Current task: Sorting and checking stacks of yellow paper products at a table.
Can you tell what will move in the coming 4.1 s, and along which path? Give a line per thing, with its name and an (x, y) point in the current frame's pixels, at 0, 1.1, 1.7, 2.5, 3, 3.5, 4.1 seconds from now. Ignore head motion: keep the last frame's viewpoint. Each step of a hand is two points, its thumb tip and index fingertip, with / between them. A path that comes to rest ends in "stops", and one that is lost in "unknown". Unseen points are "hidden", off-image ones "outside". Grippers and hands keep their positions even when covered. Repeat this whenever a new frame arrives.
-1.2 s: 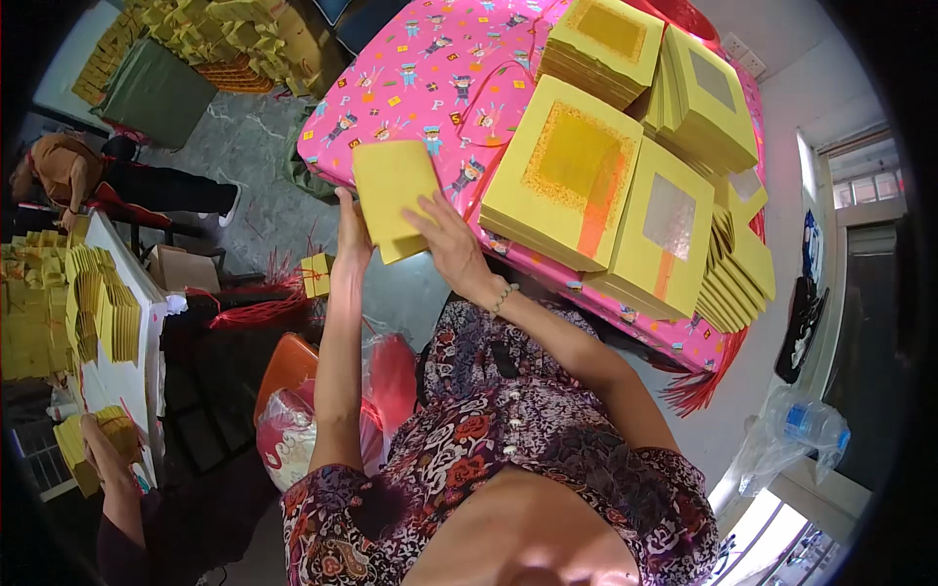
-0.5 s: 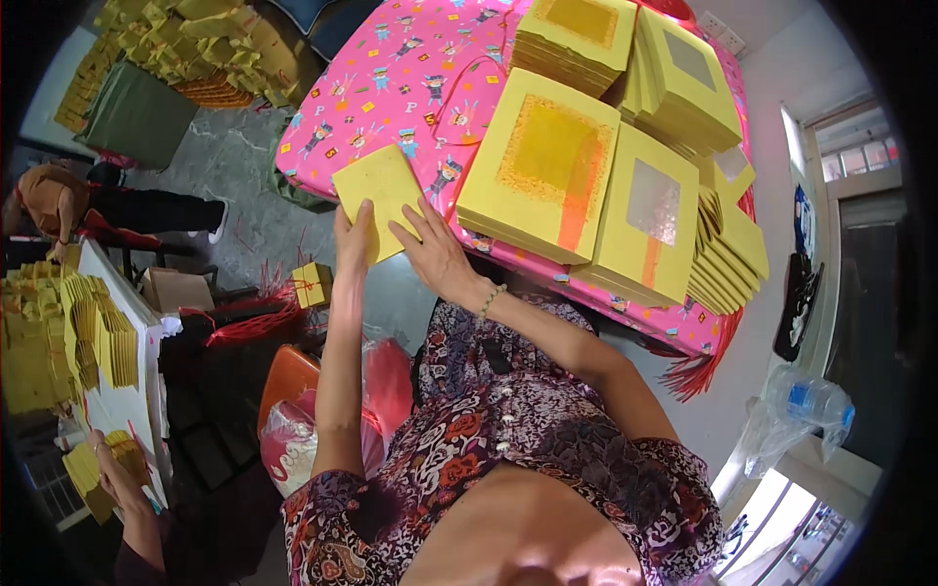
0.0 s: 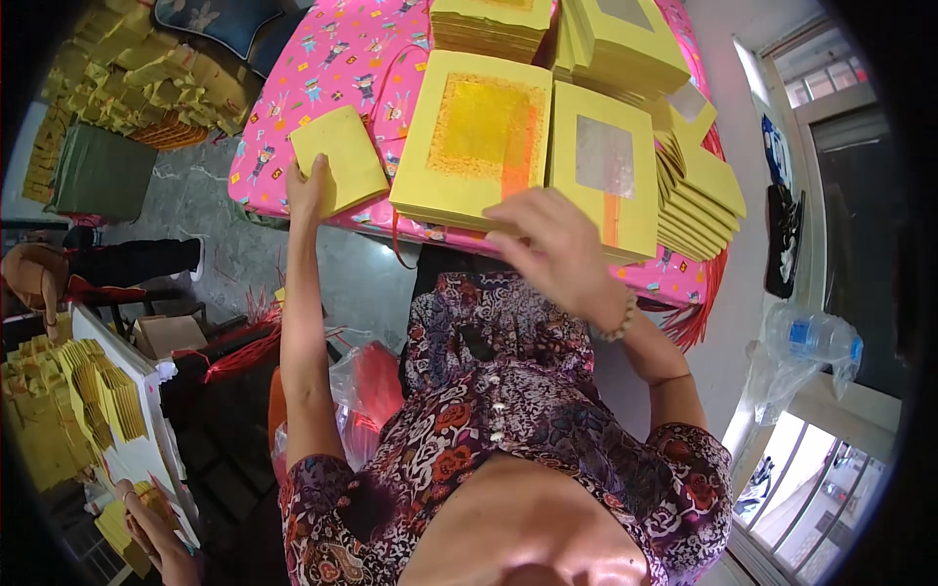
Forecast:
bunch of yellow gold-foil paper sheets: (478, 132) (477, 135) (476, 135) (482, 123) (504, 112) (503, 117) (496, 116)
left hand: (321, 155)/(315, 153) (453, 215)/(452, 190) (453, 215)/(448, 190) (446, 131)/(448, 136) (458, 119)/(447, 106) (487, 117)/(480, 84) (480, 119)/(472, 85)
right hand: (496, 243)/(497, 220) (521, 208)/(528, 207) (521, 205)/(526, 206) (520, 162)/(534, 104) (515, 154)/(523, 97) (517, 153)/(534, 85) (518, 138)/(527, 84)

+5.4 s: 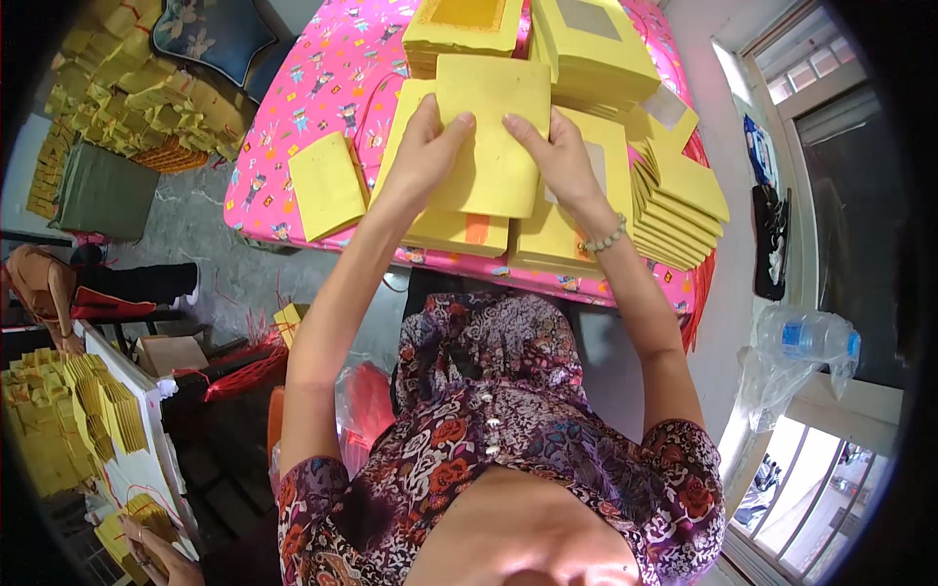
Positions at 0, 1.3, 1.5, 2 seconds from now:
bunch of yellow gold-foil paper sheets: (490, 135) (460, 154) (459, 148) (441, 134)
left hand: (473, 115)/(471, 97) (439, 131)/(436, 102) (438, 127)/(435, 99) (418, 118)/(414, 96)
right hand: (508, 118)/(499, 110) (497, 150)/(493, 165) (491, 156)/(492, 172) (479, 170)/(486, 184)

